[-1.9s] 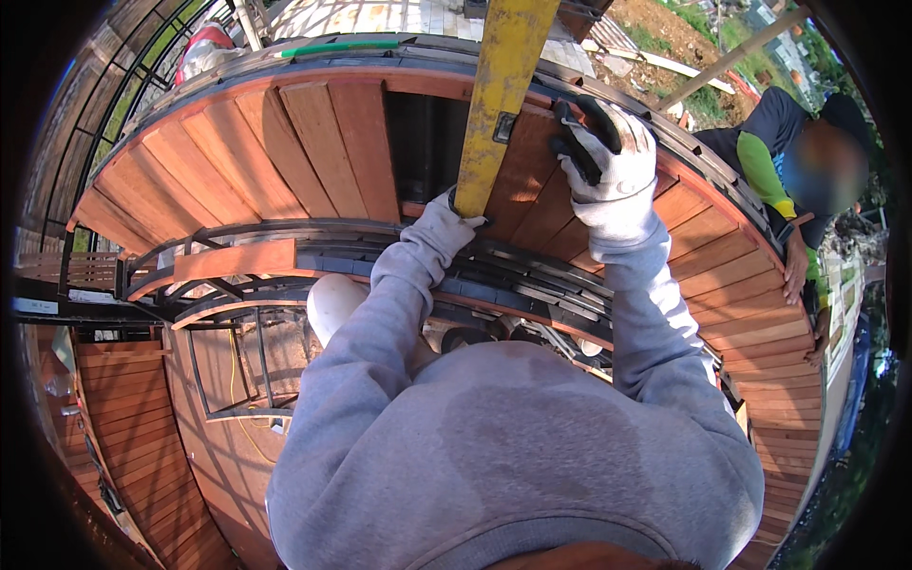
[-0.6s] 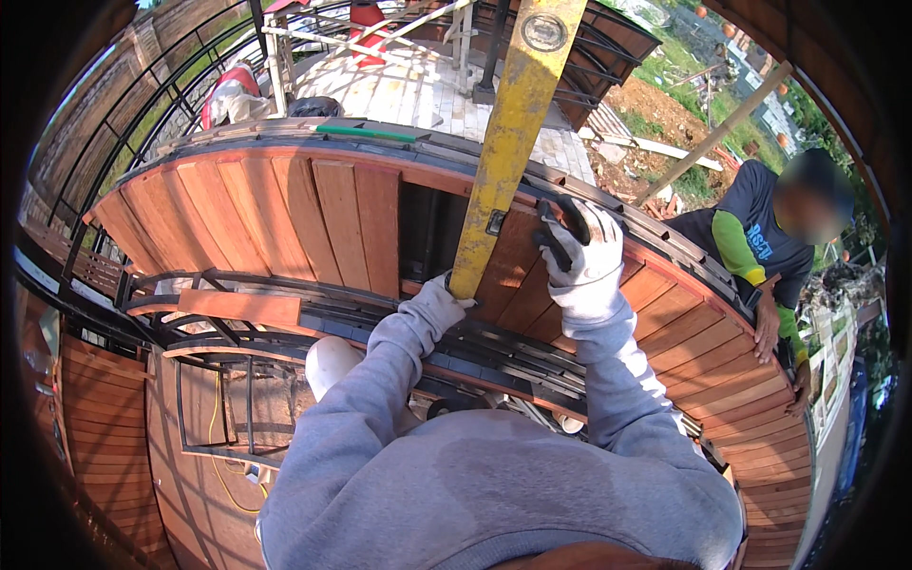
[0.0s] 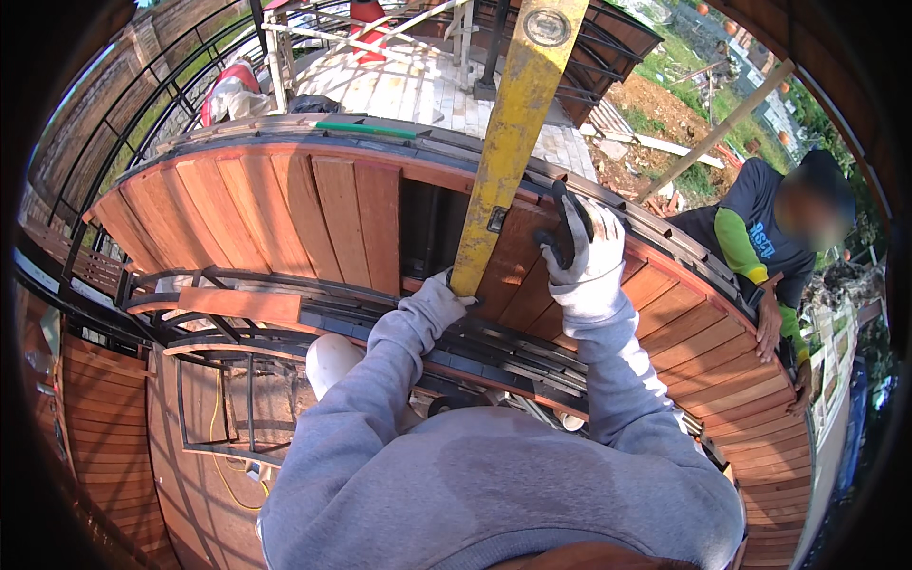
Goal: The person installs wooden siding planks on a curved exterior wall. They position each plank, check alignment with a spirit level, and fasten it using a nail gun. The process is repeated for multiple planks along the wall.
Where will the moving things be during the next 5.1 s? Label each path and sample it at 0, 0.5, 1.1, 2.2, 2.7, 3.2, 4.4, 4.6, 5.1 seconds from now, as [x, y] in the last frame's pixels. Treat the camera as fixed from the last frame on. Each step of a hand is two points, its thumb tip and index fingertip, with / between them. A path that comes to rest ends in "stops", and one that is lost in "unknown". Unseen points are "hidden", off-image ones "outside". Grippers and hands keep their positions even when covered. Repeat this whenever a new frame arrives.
yellow spirit level: [504, 161] [502, 160] [486, 192] [265, 315] [254, 309] stops
left hand: [477, 301]/[472, 276] [474, 303]/[472, 275] [481, 265]/[471, 219] [269, 324]/[268, 325] [253, 296]/[246, 295] [238, 302]/[233, 306] [458, 303]/[463, 285] [456, 304]/[458, 287] [458, 308]/[459, 291]
right hand: [548, 242]/[563, 196] [548, 242]/[564, 194] [544, 237]/[561, 190] [549, 230]/[567, 187] [537, 238]/[552, 195] [536, 241]/[556, 198] [594, 284]/[628, 241] [690, 321]/[730, 301] [661, 305]/[702, 275]

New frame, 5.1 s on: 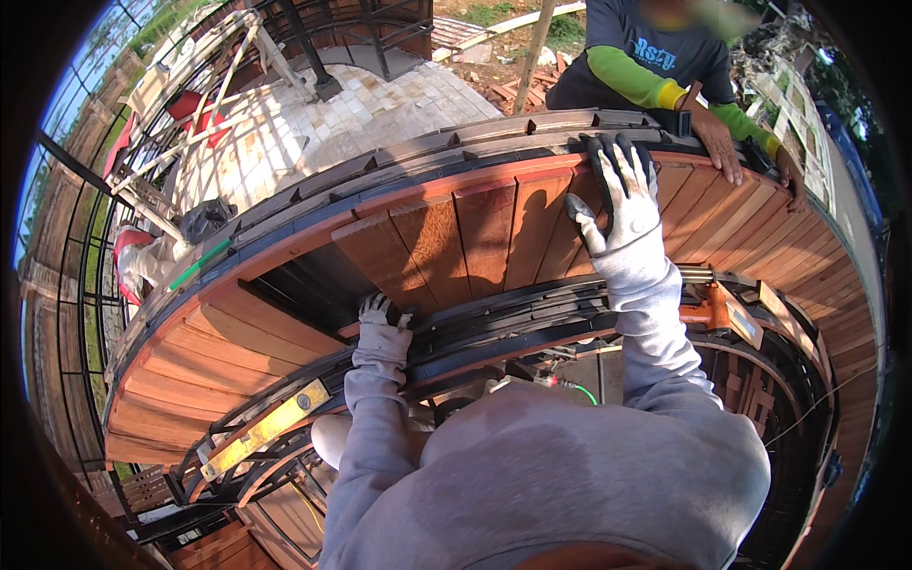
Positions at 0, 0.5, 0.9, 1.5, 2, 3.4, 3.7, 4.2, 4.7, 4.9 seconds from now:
silver and red nail gun: [532, 371] [532, 371] [532, 371] [532, 375] hidden [457, 294] [441, 301] [473, 351] [525, 354] [519, 332]
left hand: [405, 317]/[396, 302] [406, 318]/[398, 302] [398, 315]/[393, 298] [395, 325]/[387, 307] [407, 319]/[397, 295] [422, 305]/[410, 283] [422, 304]/[409, 282] [421, 300]/[410, 282] [344, 423]/[346, 407] outside
right hand: [576, 205]/[600, 146] [430, 469]/[366, 427] [559, 368]/[561, 347] [538, 398]/[539, 380] [523, 384]/[528, 365] [444, 343]/[438, 322] [433, 346]/[427, 322] [472, 391]/[486, 344] [521, 383]/[545, 343] [508, 368]/[533, 327]

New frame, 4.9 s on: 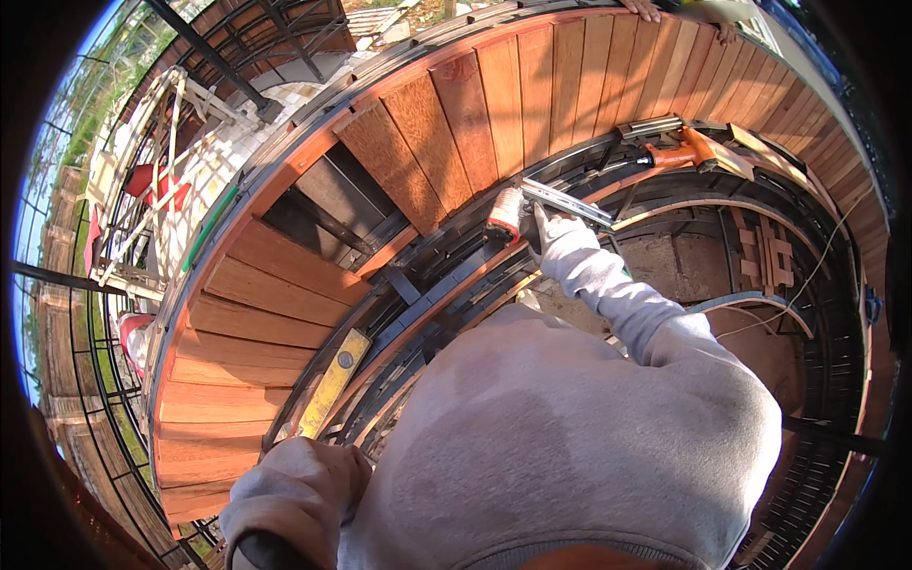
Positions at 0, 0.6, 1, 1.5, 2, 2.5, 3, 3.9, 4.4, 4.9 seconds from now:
silver and red nail gun: [530, 212] [522, 205] [526, 208] [522, 207] [531, 205] [540, 198] [531, 201] [540, 194] [533, 193] [542, 194]
left hand: [362, 553]/[354, 554] [399, 407]/[396, 394] [407, 408]/[408, 391] [326, 552]/[325, 529] outside [433, 329]/[411, 302] [440, 315]/[410, 294] [437, 313]/[413, 293] [375, 219]/[354, 202] [394, 201]/[381, 190]
right hand: [533, 251]/[542, 207] [505, 244]/[518, 220] [514, 249]/[523, 209] [516, 248]/[529, 203] [524, 244]/[542, 195] [532, 237]/[549, 195] [537, 240]/[541, 188] [547, 231]/[545, 180] [531, 239]/[532, 194] [551, 243]/[545, 201]

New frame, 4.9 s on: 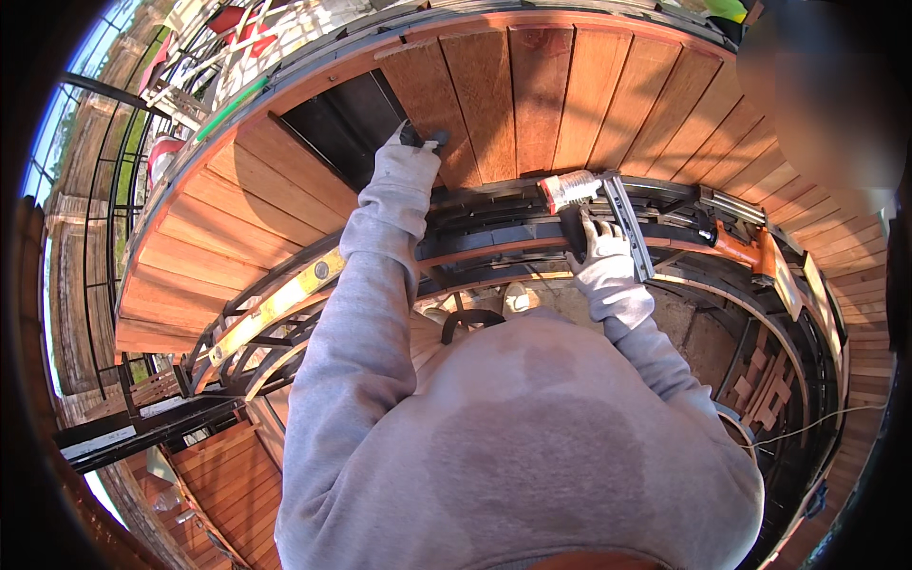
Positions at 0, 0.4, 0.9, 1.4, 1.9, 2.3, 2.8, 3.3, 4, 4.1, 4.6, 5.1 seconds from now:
silver and red nail gun: [586, 204] [585, 199] [588, 202] [506, 238] [519, 214] [511, 221] [509, 220] [507, 235] [493, 228] [491, 221] [498, 233] [490, 231]
left hand: [431, 140]/[424, 123] [436, 140]/[425, 123] [437, 165]/[428, 155] [497, 264]/[499, 248] [507, 253]/[505, 242] [495, 234]/[501, 232] [499, 265]/[501, 241] [499, 248]/[498, 239] [478, 269]/[484, 239] [478, 262]/[482, 234] [485, 238]/[487, 236] [477, 264]/[481, 243]
right hand: [570, 256]/[586, 212] [566, 255]/[588, 203] [577, 255]/[590, 208] [542, 279]/[516, 241] [553, 236]/[523, 202] [546, 244]/[520, 207] [539, 250]/[519, 215] [536, 265]/[529, 232] [524, 261]/[503, 221] [522, 256]/[503, 216] [526, 259]/[516, 224] [523, 263]/[502, 220]

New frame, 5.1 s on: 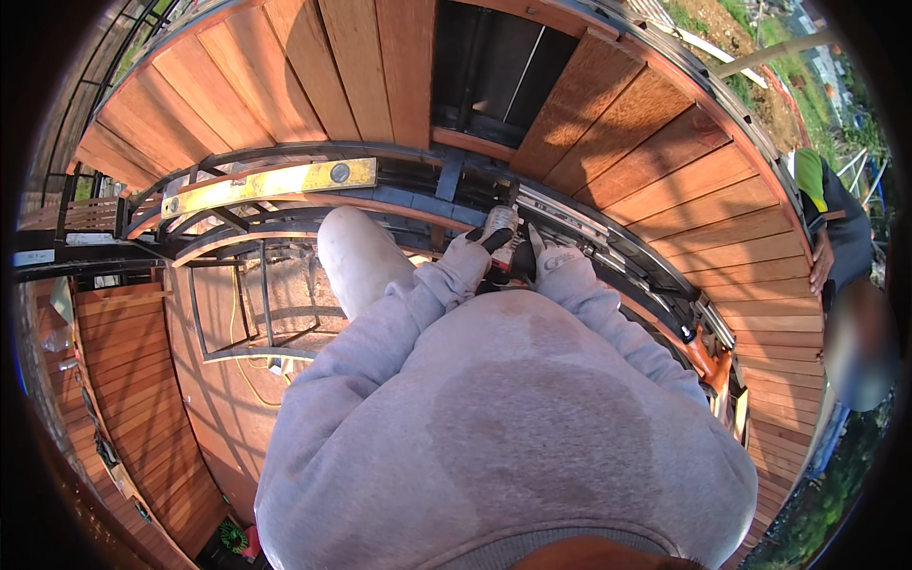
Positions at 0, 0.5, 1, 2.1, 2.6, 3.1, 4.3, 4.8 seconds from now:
silver and red nail gun: [516, 229] [518, 222] [532, 245] [628, 250] [640, 267] stops
reddish wooden siding plank: [406, 71] [406, 71] [406, 71] [406, 71] [406, 71] [406, 71] [430, 86] [470, 72]
left hand: [490, 253]/[501, 235] [484, 243]/[502, 231] [489, 269]/[508, 257] [505, 251]/[504, 211] [492, 247]/[494, 207] [477, 239]/[489, 203] [432, 43]/outside [460, 89]/[457, 67]
right hand: [534, 275]/[534, 227] [524, 274]/[537, 229] [530, 298]/[543, 246] [601, 274]/[636, 256] [604, 279]/[633, 263] [511, 268]/[529, 229] [525, 257]/[544, 217] [529, 257]/[546, 215]

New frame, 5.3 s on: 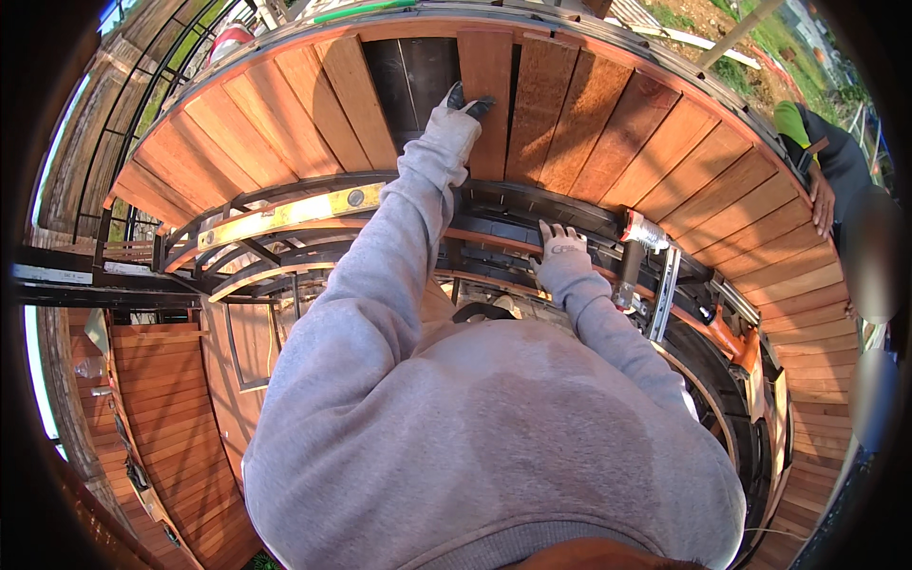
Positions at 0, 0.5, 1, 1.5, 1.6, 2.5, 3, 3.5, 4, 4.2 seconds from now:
yellow spirit level: [291, 214] [291, 214] [291, 214] [291, 214] [291, 214] [291, 214] [291, 214] [293, 212] [258, 194] [344, 88]
reddish wooden siding plank: [486, 104] [493, 105] [495, 103] [500, 103] [500, 104] [497, 102] [511, 101] stops
left hand: [487, 109]/[476, 89] [483, 155]/[482, 142] [471, 158]/[470, 138] [474, 154]/[469, 133] [473, 154]/[469, 136] [476, 154]/[473, 138] [305, 218]/[310, 226] [335, 210]/[321, 202] [320, 183]/[288, 189] [400, 131]/[363, 114]
right hand: [535, 261]/[545, 220] [534, 260]/[545, 220] [534, 260]/[546, 221] [534, 261]/[548, 222] [534, 261]/[547, 222] [534, 261]/[546, 219] [541, 259]/[551, 216] [542, 259]/[552, 215] [541, 263]/[551, 219] [542, 201]/[543, 161]

